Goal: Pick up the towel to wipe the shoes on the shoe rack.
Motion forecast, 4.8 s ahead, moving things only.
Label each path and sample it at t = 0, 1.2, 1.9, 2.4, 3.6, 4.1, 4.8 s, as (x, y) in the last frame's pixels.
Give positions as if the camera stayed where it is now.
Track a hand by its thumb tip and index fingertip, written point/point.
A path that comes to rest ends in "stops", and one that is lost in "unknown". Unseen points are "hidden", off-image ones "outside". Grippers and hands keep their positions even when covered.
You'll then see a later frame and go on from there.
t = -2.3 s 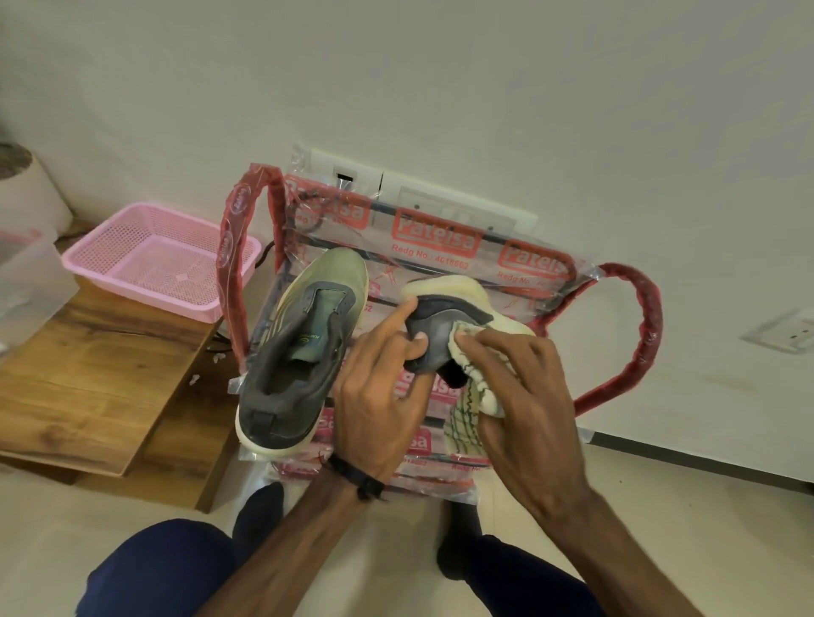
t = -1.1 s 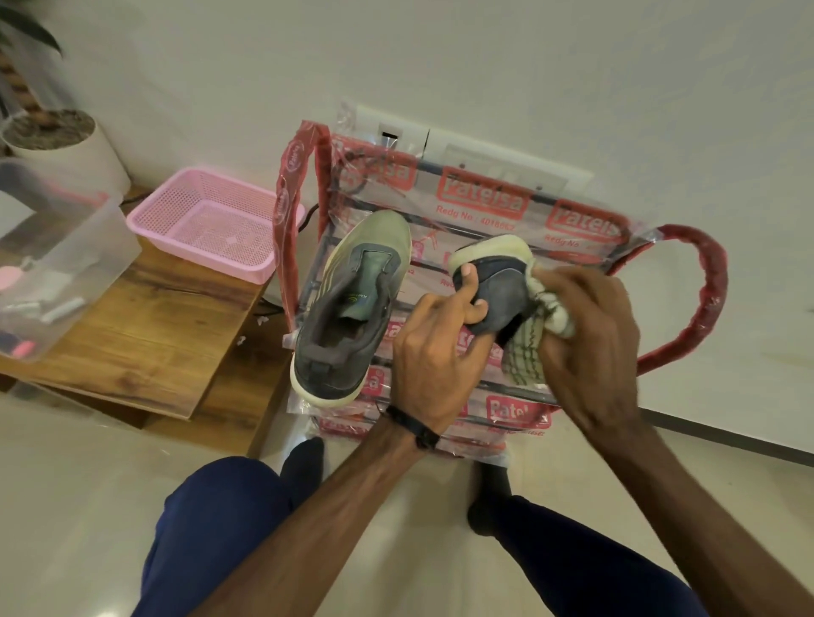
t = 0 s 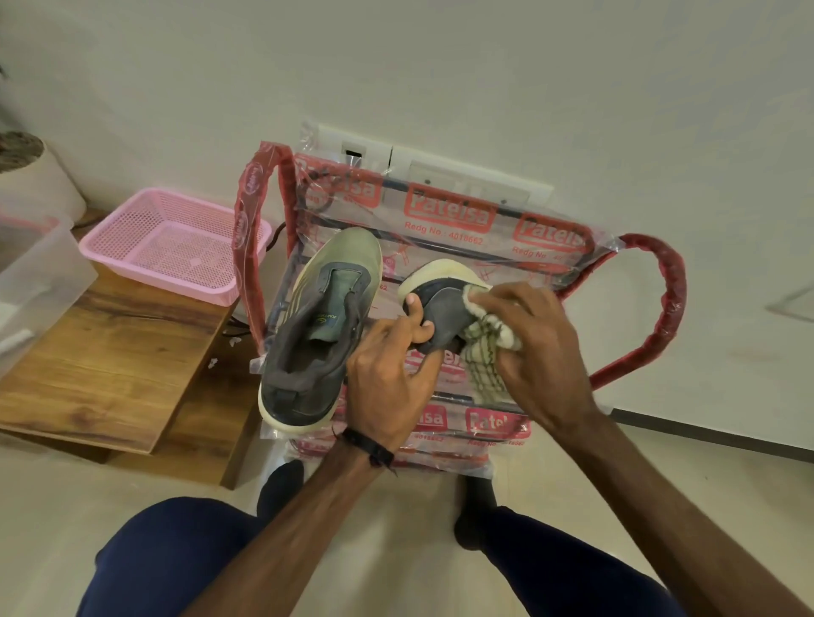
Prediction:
checkered cream towel: (485, 346) (470, 356) (452, 351) (476, 368) (486, 363) (457, 363) (475, 347)
gray-green sneaker: (452, 308) (473, 311) (475, 311) (474, 314) (476, 315) (467, 311) (466, 320)
left hand: (430, 341)/(412, 315) (433, 349)/(413, 326) (428, 348)/(414, 334) (437, 347)/(417, 335) (437, 354)/(414, 339) (424, 355)/(408, 347) (425, 367)/(408, 341)
right hand: (491, 341)/(474, 298) (475, 353)/(462, 307) (461, 373)/(447, 327) (494, 357)/(488, 315) (488, 363)/(483, 322) (464, 365)/(451, 320) (489, 333)/(484, 296)

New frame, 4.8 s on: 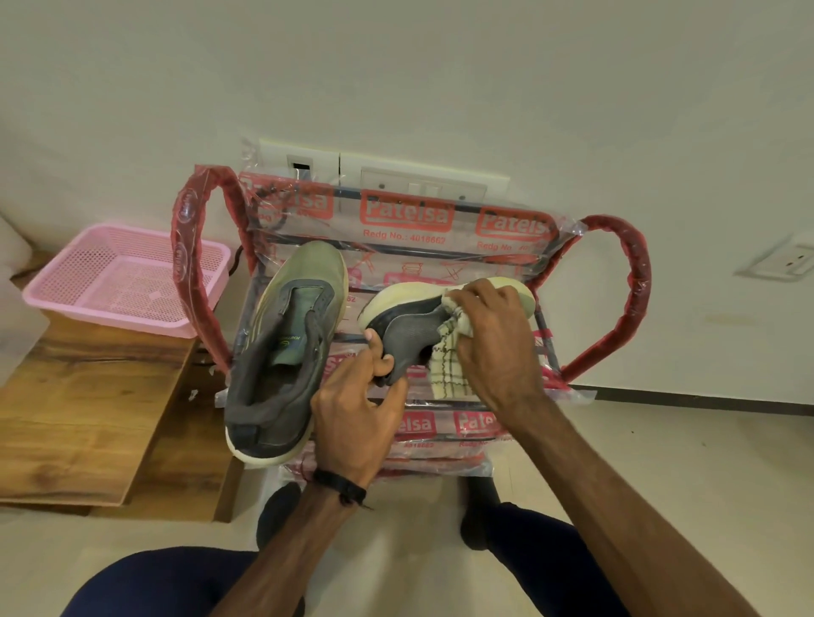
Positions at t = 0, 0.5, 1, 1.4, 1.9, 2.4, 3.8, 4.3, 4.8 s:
checkered cream towel: (449, 350) (470, 358) (463, 394) (465, 416) (464, 423) (479, 419) (447, 374) (444, 351) (445, 335)
gray-green sneaker: (435, 324) (436, 331) (437, 339) (444, 361) (446, 361) (447, 377) (436, 341) (435, 334) (437, 346)
left hand: (399, 378)/(378, 353) (404, 381)/(384, 362) (384, 410)/(369, 421) (388, 432)/(368, 399) (393, 390)/(397, 362) (416, 443)/(412, 447) (405, 413)/(408, 370) (398, 404)/(400, 362) (412, 420)/(412, 375)
right hand: (461, 335)/(452, 298) (489, 335)/(478, 302) (476, 362)/(462, 325) (485, 401)/(462, 355) (482, 409)/(463, 363) (487, 421)/(469, 376) (466, 393)/(441, 355) (459, 370)/(436, 334) (454, 341)/(443, 302)

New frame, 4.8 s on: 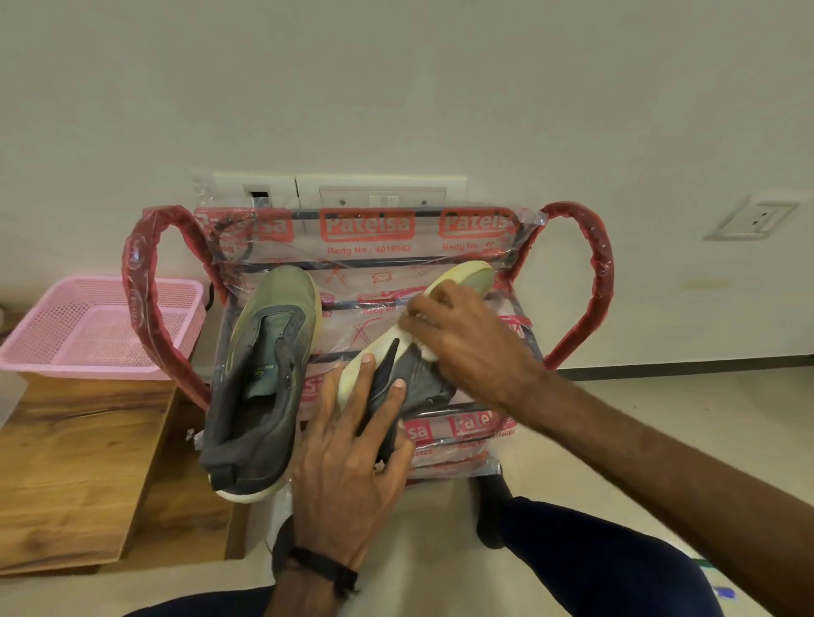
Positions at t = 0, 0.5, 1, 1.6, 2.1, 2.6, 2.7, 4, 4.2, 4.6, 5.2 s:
checkered cream towel: (424, 341) (456, 298) (466, 276) (437, 330) (422, 348) (415, 378) (404, 404) (419, 401) (417, 399) (408, 377) (432, 395)
gray-green sneaker: (415, 354) (416, 351) (418, 347) (412, 351) (410, 358) (406, 355) (414, 348) (412, 345) (418, 346) (408, 336) (412, 339)
left hand: (399, 431)/(394, 386) (405, 425)/(396, 379) (398, 427)/(391, 381) (402, 431)/(392, 382) (413, 430)/(344, 373) (412, 433)/(337, 369) (414, 435)/(337, 368) (397, 422)/(341, 362) (377, 425)/(348, 361) (401, 418)/(346, 360) (399, 418)/(345, 359)
right hand: (433, 345)/(417, 308) (452, 317)/(448, 273) (457, 299)/(449, 262) (436, 351)/(415, 312) (424, 359)/(403, 319) (411, 389)/(381, 358) (395, 429)/(362, 406) (439, 419)/(396, 393) (395, 444)/(372, 432) (419, 417)/(389, 388) (438, 399)/(408, 366)

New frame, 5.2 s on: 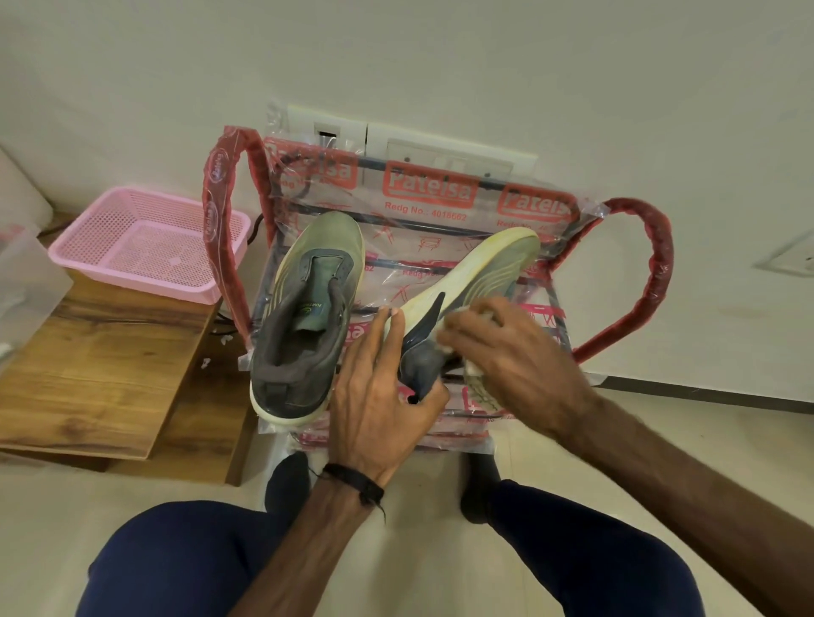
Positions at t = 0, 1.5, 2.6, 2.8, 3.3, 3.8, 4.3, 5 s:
checkered cream towel: (468, 363) (485, 365) (463, 329) (460, 330) (459, 327) (479, 276) (481, 294) (474, 319)
gray-green sneaker: (460, 305) (468, 307) (455, 315) (452, 323) (451, 330) (450, 327) (441, 333) (440, 334)
left hand: (434, 377)/(391, 312) (452, 373)/(406, 316) (401, 388)/(423, 327) (413, 390)/(429, 336) (412, 390)/(427, 341) (397, 376)/(414, 329) (392, 372)/(403, 330) (396, 379)/(395, 326)
right hand: (473, 367)/(450, 330) (495, 355)/(478, 310) (474, 343)/(444, 317) (477, 347)/(451, 321) (474, 348)/(443, 325) (476, 289)/(461, 262) (468, 274)/(457, 257) (464, 311)/(454, 294)

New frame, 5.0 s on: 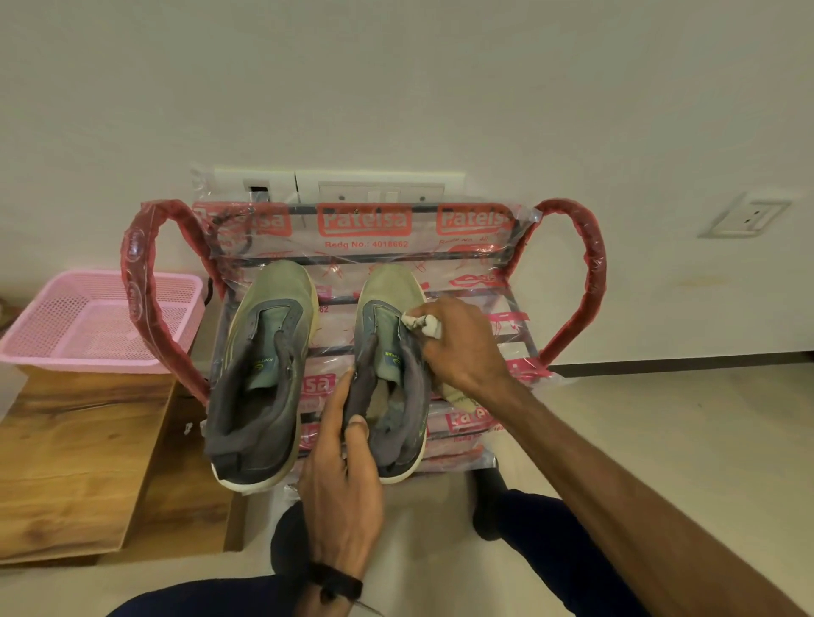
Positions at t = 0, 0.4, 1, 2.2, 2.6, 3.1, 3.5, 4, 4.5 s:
checkered cream towel: (432, 341) (452, 361) (467, 406) (445, 460) (432, 487) (459, 483) (486, 489) (499, 410) (476, 404)
gray-green sneaker: (390, 366) (399, 364) (399, 359) (400, 360) (408, 355) (426, 360) (423, 367) (423, 367) (414, 363)
gray-green sneaker: (263, 373) (263, 373) (263, 373) (263, 373) (263, 373) (263, 373) (263, 373) (268, 360) (285, 370)
left hand: (353, 421)/(347, 367) (367, 415)/(356, 360) (370, 409)/(356, 361) (412, 429)/(405, 406) (399, 411)/(396, 398) (448, 408)/(439, 390) (367, 410)/(330, 360) (329, 375)/(280, 368) (343, 360)/(324, 354)
right hand: (421, 335)/(409, 320) (436, 325)/(427, 323) (455, 348)/(445, 341) (449, 425)/(448, 385) (432, 480)/(429, 428) (473, 418)/(466, 399) (508, 427)/(512, 403) (502, 330)/(502, 335) (422, 348)/(443, 353)

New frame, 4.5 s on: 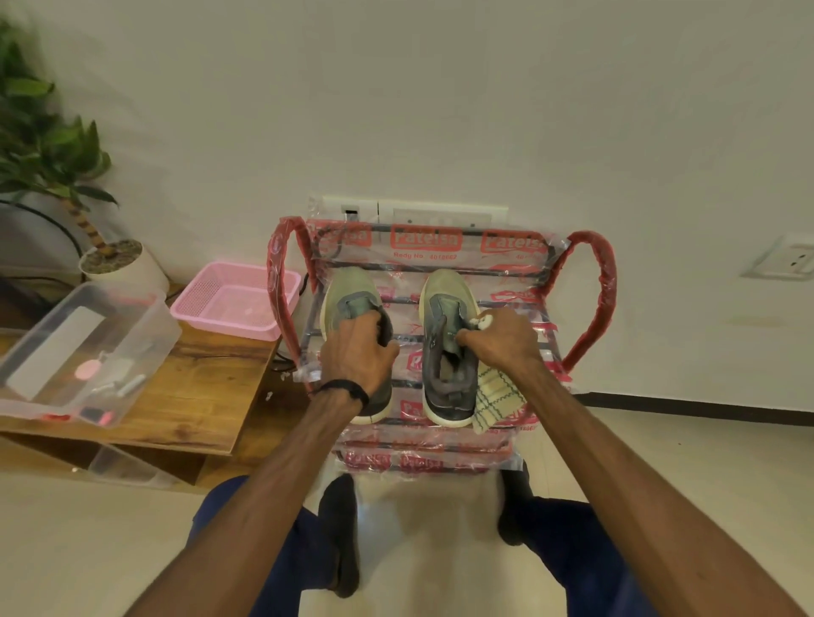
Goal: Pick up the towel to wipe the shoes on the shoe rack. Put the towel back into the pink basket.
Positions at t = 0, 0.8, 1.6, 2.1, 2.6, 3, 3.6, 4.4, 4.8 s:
checkered cream towel: (495, 385) (493, 386) (501, 383) (516, 343) (391, 300) (240, 314) (171, 292) (211, 303) (229, 292)
gray-green sneaker: (356, 338) (397, 336) (399, 338) stops
left hand: (397, 337)/(384, 331) (426, 335)/(419, 319) (435, 337)/(421, 326) (453, 302)/(437, 283) (398, 325)/(398, 281) (233, 325)/(237, 297) (134, 304)/(137, 302) (208, 289)/(201, 286) (200, 302)/(207, 301)
right hand: (457, 337)/(473, 342) (472, 330)/(481, 343) (464, 330)/(478, 327) (492, 295)/(503, 284) (384, 245)/(380, 230) (258, 329)/(253, 300) (182, 284)/(187, 280) (225, 316)/(224, 309) (209, 320)/(219, 325)

